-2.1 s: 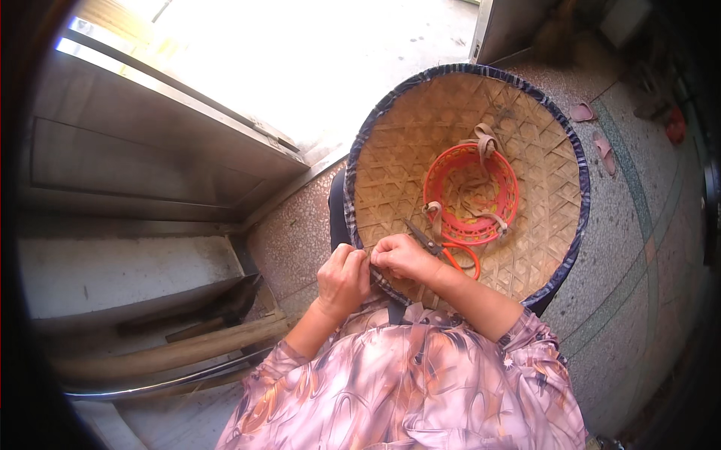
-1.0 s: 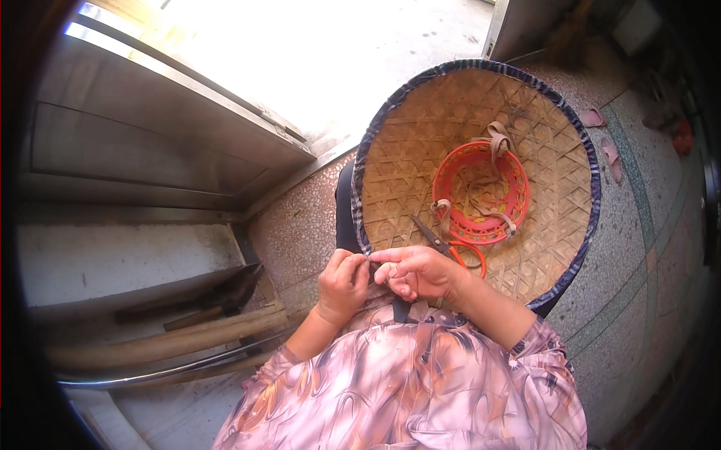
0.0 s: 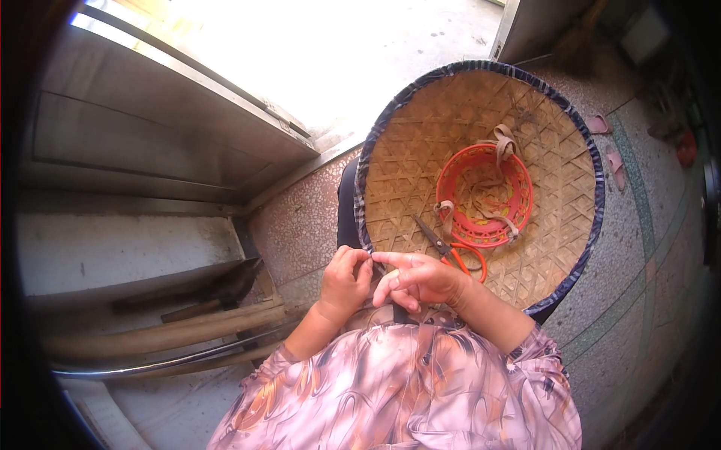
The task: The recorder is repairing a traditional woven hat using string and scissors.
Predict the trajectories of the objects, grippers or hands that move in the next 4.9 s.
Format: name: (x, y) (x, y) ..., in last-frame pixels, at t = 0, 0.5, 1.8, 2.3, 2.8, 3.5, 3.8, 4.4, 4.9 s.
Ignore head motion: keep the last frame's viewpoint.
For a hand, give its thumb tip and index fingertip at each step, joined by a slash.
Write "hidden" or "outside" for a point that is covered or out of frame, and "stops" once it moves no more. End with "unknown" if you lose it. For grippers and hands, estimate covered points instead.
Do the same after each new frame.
thin dark string: (373, 264) (373, 268) (371, 255) (376, 253) (372, 253) hidden hidden (383, 243) (384, 245)
left hand: (369, 262)/(366, 258) (367, 262)/(367, 258) (367, 261)/(364, 259) (366, 258)/(364, 257) (367, 261)/(363, 259) (373, 255)/(355, 237) (376, 255)/(356, 232) (372, 254)/(363, 236) (381, 253)/(383, 246)
right hand: (395, 280)/(371, 261) (391, 290)/(369, 259) (376, 260)/(379, 257) (390, 252)/(390, 247) (384, 259)/(381, 251) (387, 253)/(387, 253) (386, 253)/(387, 253) (397, 246)/(399, 245) (394, 252)/(396, 247)

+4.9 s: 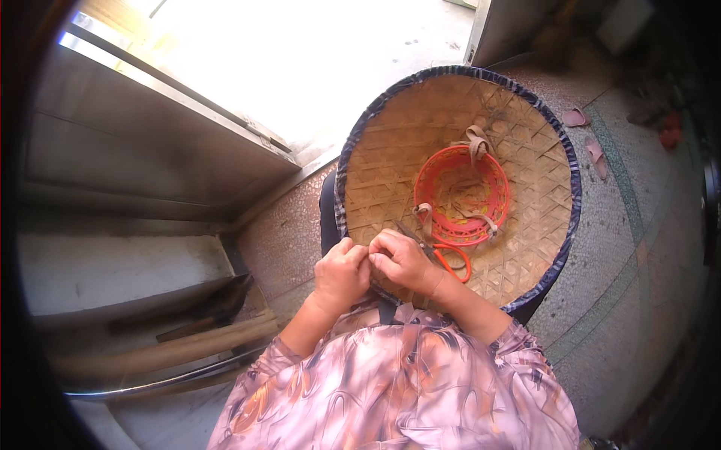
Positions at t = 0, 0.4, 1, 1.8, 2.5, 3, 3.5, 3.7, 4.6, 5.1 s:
woven bamboo hat with blue cloth rim: (458, 191) (460, 191) (457, 193) (458, 194) (456, 194) (456, 194) (456, 194) (456, 194) (458, 200) (445, 241)
orange-handled scissors: (437, 250) (422, 242) (436, 262) (407, 286) (395, 286) (395, 283) (418, 254) (414, 269) (437, 259) (444, 285)
thin dark string: (368, 250) (350, 253) (351, 260) (350, 264) (350, 268) hidden hidden hidden hidden hidden
left hand: (366, 258)/(367, 252) (345, 251)/(344, 253) (345, 263)/(346, 266) (346, 266)/(347, 269) (348, 271)/(348, 275) (316, 267)/(317, 280) (362, 285)/(362, 282) (352, 288)/(352, 290) (357, 294)/(362, 296) (317, 246)/(332, 232)
right hand: (379, 256)/(380, 251) (427, 257)/(428, 250) (429, 279)/(428, 256) (412, 300)/(396, 303) (395, 300)/(384, 298) (397, 298)/(387, 293) (420, 270)/(400, 258) (418, 286)/(397, 277) (435, 264)/(438, 243) (432, 305)/(429, 288)

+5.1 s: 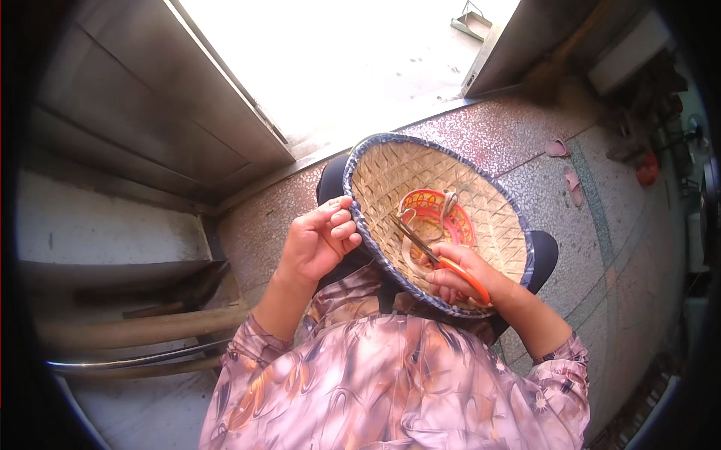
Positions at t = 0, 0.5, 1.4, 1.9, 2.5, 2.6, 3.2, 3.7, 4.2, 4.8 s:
woven bamboo hat with blue cloth rim: (438, 225) (417, 220) (424, 205) (438, 215) (419, 224) (416, 224) (421, 211) stops
orange-handled scissors: (437, 260) (403, 250) (396, 251) (442, 247) (413, 258) (409, 262) stops
thin dark string: hidden (339, 219) (358, 227) hidden hidden hidden hidden hidden hidden hidden
left hand: (331, 207)/(346, 198) (319, 247)/(332, 241) (330, 242)/(339, 243) (395, 226)/(395, 231) (376, 205)/(375, 204) (375, 203)/(373, 202) (375, 201)/(371, 202) (373, 203)/(370, 202) (363, 226)/(361, 220) (360, 207)/(357, 208)
right hand: (427, 276)/(423, 264) (388, 254)/(394, 234) (392, 245)/(399, 224) (429, 252)/(438, 238) (415, 254)/(428, 247) (410, 256)/(422, 249) (380, 243)/(378, 230) (383, 224)/(384, 220) (383, 203)/(367, 208) (383, 199)/(362, 206)

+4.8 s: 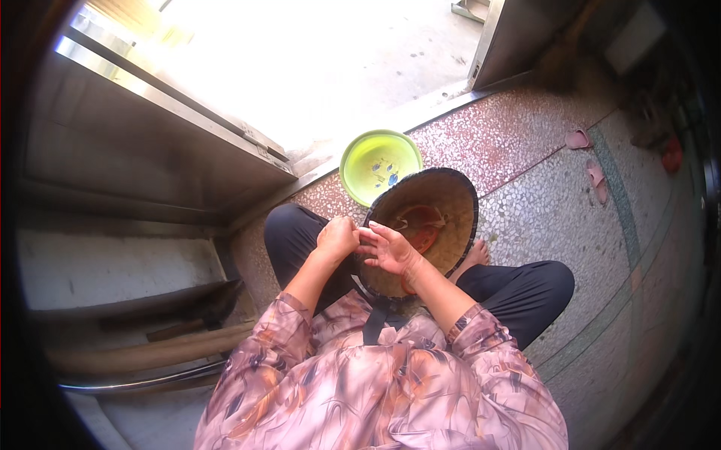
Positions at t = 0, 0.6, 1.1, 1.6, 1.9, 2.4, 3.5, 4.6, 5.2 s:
right hand: (374, 224)/(355, 231) (377, 233)/(364, 233) (373, 230)/(356, 230) (373, 233)/(359, 229) (376, 229)/(359, 227) (373, 240)/(365, 231) (380, 238)/(383, 235) stops

